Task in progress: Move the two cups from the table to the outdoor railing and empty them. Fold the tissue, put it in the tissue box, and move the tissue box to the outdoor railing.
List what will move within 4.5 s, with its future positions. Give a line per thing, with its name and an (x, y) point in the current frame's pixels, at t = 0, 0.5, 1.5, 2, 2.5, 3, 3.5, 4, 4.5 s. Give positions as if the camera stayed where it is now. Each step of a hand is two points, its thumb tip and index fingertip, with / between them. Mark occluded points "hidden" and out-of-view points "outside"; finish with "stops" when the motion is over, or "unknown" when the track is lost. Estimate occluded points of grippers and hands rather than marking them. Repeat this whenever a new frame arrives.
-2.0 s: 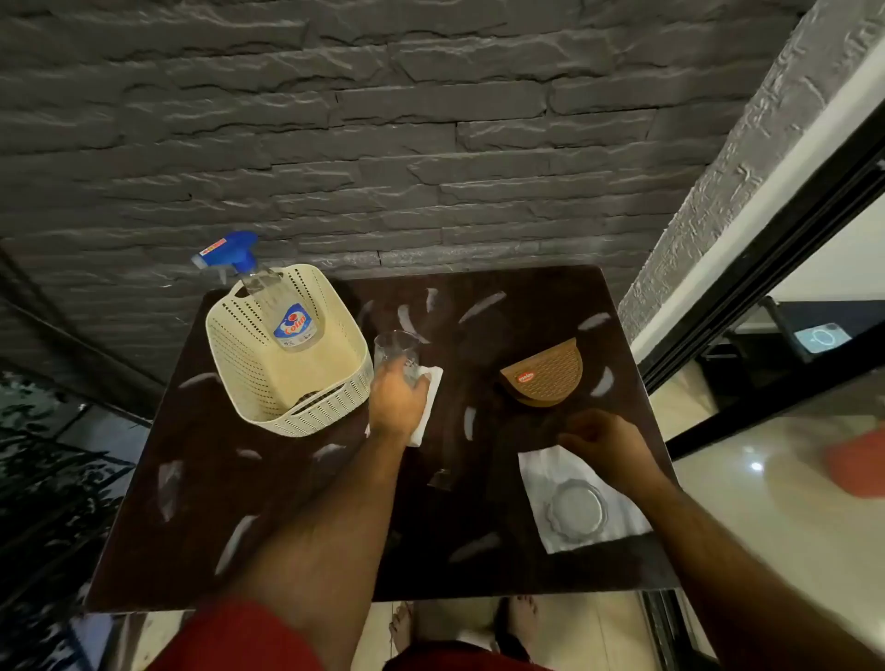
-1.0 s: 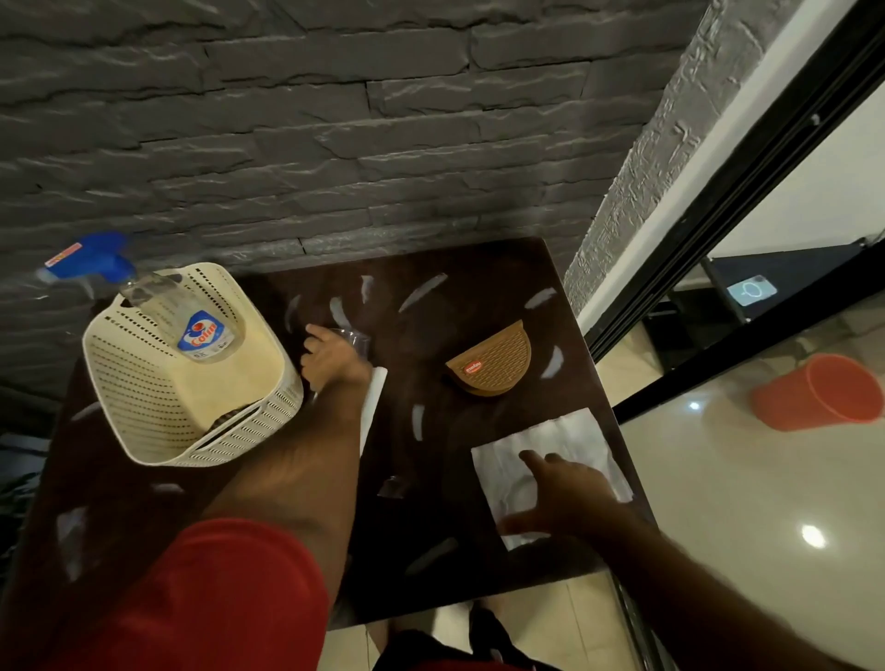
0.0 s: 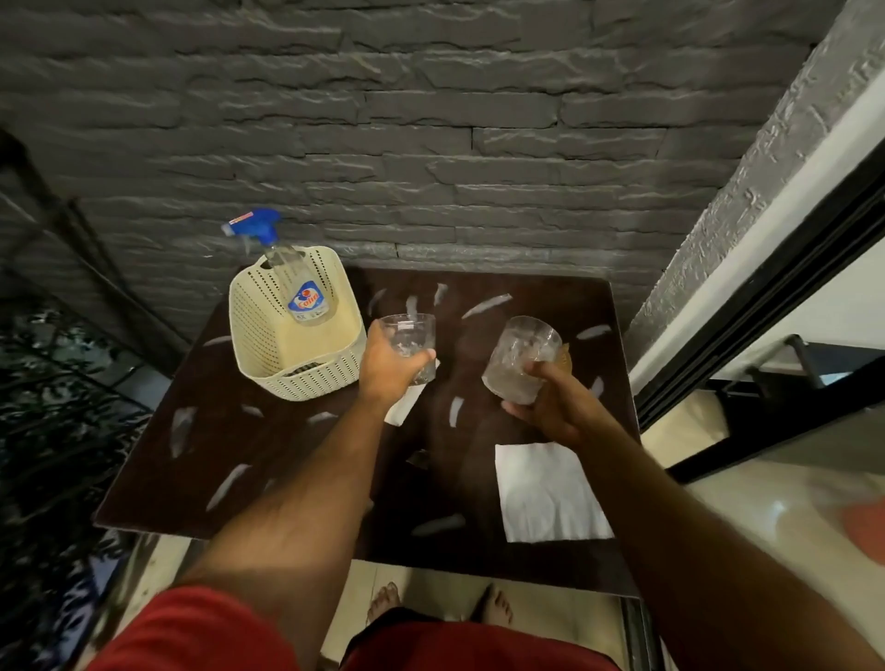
clear drinking glass: (411, 346) (266, 386) outside outside outside outside outside outside hidden
clear drinking glass: (521, 360) (369, 370) outside outside outside outside stops
left hand: (433, 353)/(398, 327) (281, 400)/(221, 374) outside outside outside outside outside outside (306, 397)/(292, 369)
right hand: (522, 370)/(516, 355) (339, 386)/(344, 365) outside outside outside outside outside (73, 557)/(83, 500) (393, 387)/(406, 357)

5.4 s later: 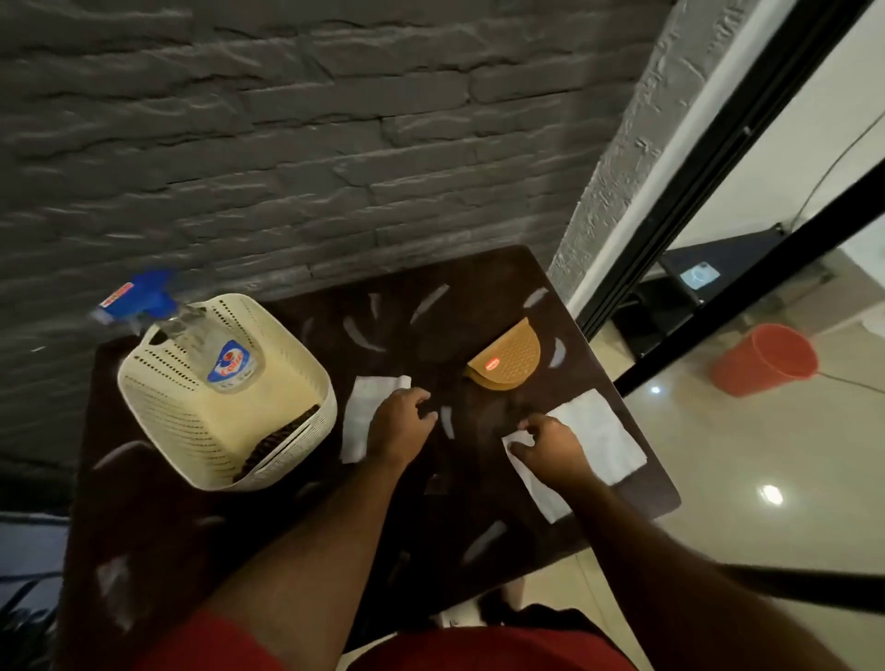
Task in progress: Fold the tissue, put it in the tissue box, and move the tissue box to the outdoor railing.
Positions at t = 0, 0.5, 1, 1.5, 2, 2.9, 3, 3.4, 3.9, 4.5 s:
small folded white tissue: (368, 414) (379, 407) (428, 380) (499, 349) (615, 389) (518, 414) (509, 421) (503, 396) (465, 421) (419, 426)
large white tissue: (586, 448) (586, 448) (586, 448) (586, 448) (591, 451) (436, 446) (430, 449) (407, 460) (396, 463) (372, 471)
left hand: (435, 412)/(427, 391) (410, 433)/(383, 415) (434, 410)/(427, 400) (497, 373)/(490, 369) (535, 446)/(514, 426) (388, 440)/(371, 445) (388, 456)/(373, 458) (367, 475)/(346, 465) (354, 476)/(334, 462) (349, 488)/(331, 470)
right hand: (509, 445)/(517, 431) (538, 446)/(542, 430) (526, 420)/(527, 420) (520, 350)/(517, 352) (623, 385)/(622, 386) (513, 411)/(519, 398) (507, 414)/(516, 405) (505, 400)/(510, 391) (466, 404)/(473, 412) (402, 447)/(410, 438)

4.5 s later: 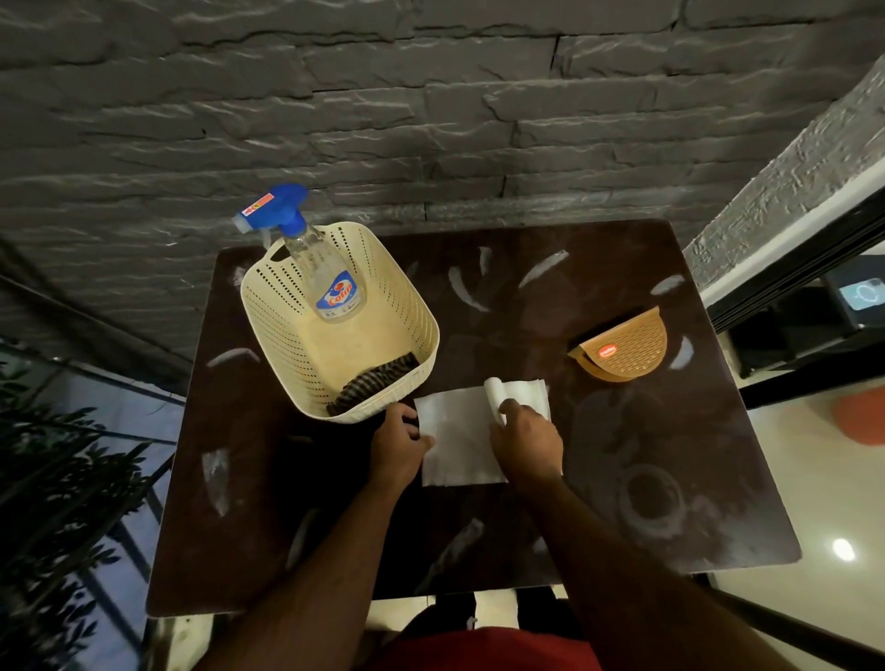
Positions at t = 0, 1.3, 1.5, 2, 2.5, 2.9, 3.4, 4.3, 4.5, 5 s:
large white tissue: (463, 436) (531, 422) (538, 426) (524, 430) (526, 429) (536, 417) (536, 417) (536, 417) (544, 431) (584, 435)
left hand: (433, 443)/(418, 422) (540, 439)/(536, 388) (525, 431)/(525, 381) (512, 456)/(509, 402) (522, 446)/(512, 398) (609, 369)/(612, 328) (622, 384)/(613, 329) (551, 346)/(539, 333) (522, 391)/(493, 370) (552, 408)/(530, 399)
right hand: (495, 418)/(502, 410) (530, 428)/(529, 432) (539, 427)/(540, 417) (521, 441)/(519, 397) (518, 438)/(524, 397) (642, 368)/(645, 322) (643, 368)/(630, 309) (654, 337)/(644, 313) (652, 321)/(643, 300) (567, 414)/(565, 386)

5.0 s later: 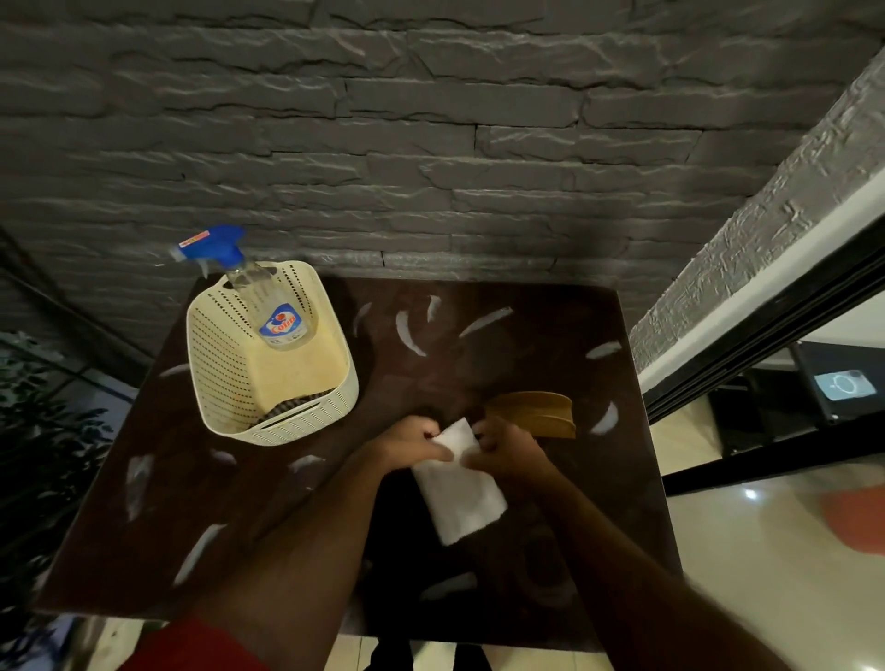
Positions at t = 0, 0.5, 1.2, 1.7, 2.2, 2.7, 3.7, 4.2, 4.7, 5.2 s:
large white tissue: (458, 483) (503, 419) (545, 404) (551, 396) (551, 405) (536, 403) (547, 404) (548, 405) (534, 393) (439, 400)
brown semicircular tissue holder: (534, 414) (534, 414) (534, 414) (534, 414) (542, 423) (532, 422) (540, 419) (540, 418) (530, 407) (442, 411)
left hand: (454, 455)/(441, 444) (488, 413)/(467, 343) (513, 394)/(514, 393) (506, 389)/(517, 385) (506, 404)/(510, 392) (497, 390)/(492, 394) (496, 389)/(501, 386) (514, 426)/(516, 373) (495, 405)/(497, 373) (400, 413)/(395, 373)
right hand: (459, 462)/(469, 435) (510, 427)/(514, 405) (566, 397)/(557, 388) (582, 387)/(571, 379) (566, 415)/(564, 399) (555, 400)/(564, 403) (578, 407)/(574, 403) (550, 431)/(558, 384) (549, 406)/(545, 373) (458, 400)/(451, 367)

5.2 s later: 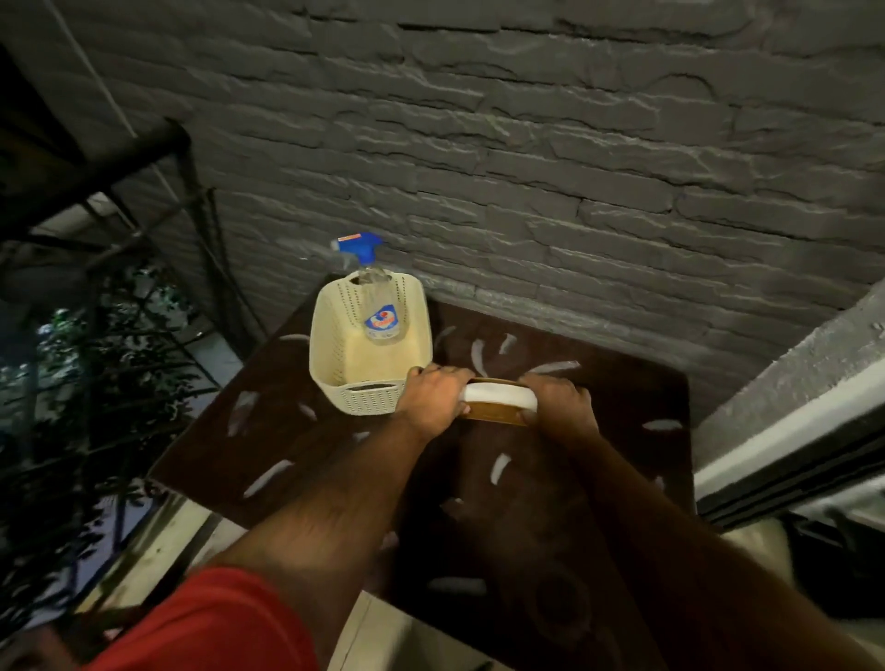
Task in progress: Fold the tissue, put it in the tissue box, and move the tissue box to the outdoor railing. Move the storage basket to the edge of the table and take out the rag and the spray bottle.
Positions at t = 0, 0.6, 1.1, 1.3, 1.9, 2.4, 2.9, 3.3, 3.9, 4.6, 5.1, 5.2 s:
large white tissue: (498, 396) (143, 531) outside outside outside hidden hidden hidden hidden hidden hidden hidden
brown semicircular tissue holder: (496, 411) (159, 544) outside outside outside hidden hidden hidden hidden hidden hidden hidden
cream plastic storage basket: (371, 346) (371, 346) (371, 346) (371, 346) (371, 346) (371, 346) (366, 347) (368, 341) (405, 340) (649, 512) (657, 522) (660, 518)
clear spray bottle with blue trigger: (376, 295) (376, 295) (376, 295) (376, 295) (376, 295) (376, 295) (376, 295) (366, 290) (403, 281) (675, 434) (696, 453) (714, 443)
dark checkered rag: hidden hidden hidden hidden hidden hidden hidden (368, 384) (405, 392) (615, 563) (619, 579) (619, 579)
left hand: (460, 408)/(465, 375) (135, 566)/(131, 525) outside outside outside (220, 394)/(213, 370) (327, 367)/(307, 346) (329, 353)/(309, 333) (359, 349)/(361, 340) (567, 491)/(566, 459) (582, 479)/(574, 457) (583, 470)/(579, 459)
right hand: (511, 411)/(512, 384) (194, 534)/(186, 496) outside outside outside (269, 386)/(276, 359) (411, 377)/(424, 362) (412, 363)/(442, 340) (462, 378)/(468, 372) (725, 608)/(723, 582) (710, 536)/(725, 526) (666, 533)/(673, 516)

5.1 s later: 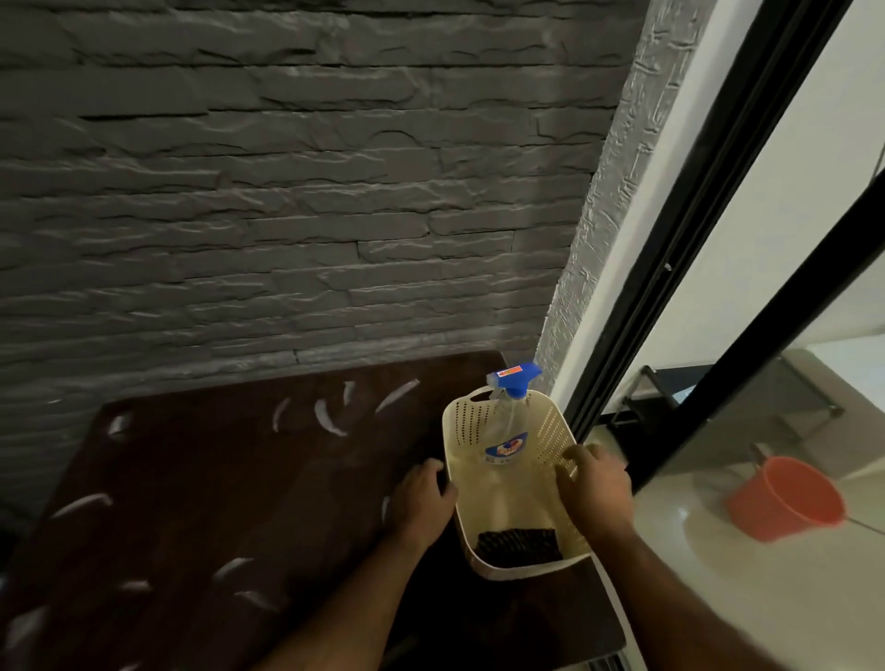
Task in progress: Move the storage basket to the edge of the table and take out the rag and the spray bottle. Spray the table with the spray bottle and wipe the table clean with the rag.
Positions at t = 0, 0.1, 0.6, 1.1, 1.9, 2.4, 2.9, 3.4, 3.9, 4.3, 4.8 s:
clear spray bottle with blue trigger: (509, 421) (515, 407) (515, 407) (515, 407) (505, 421) (267, 455) outside (2, 529) (62, 578) outside outside
dark checkered rag: (519, 546) (518, 546) (497, 546) (486, 457) (390, 450) (256, 455) outside outside outside outside outside
left hand: (457, 481)/(444, 465) (454, 473)/(448, 465) (452, 463)/(450, 458) (479, 429)/(482, 439) (377, 413)/(391, 418) (247, 421)/(267, 426) outside/(12, 472) outside outside outside outside
right hand: (558, 470)/(564, 456) (533, 486)/(532, 470) (504, 524)/(502, 510) (486, 434)/(480, 437) (496, 387)/(507, 384) (310, 349)/(305, 338) (108, 454)/(113, 455) (137, 430)/(141, 426) (170, 460)/(169, 463) (133, 539)/(132, 533) (82, 667)/(83, 648)

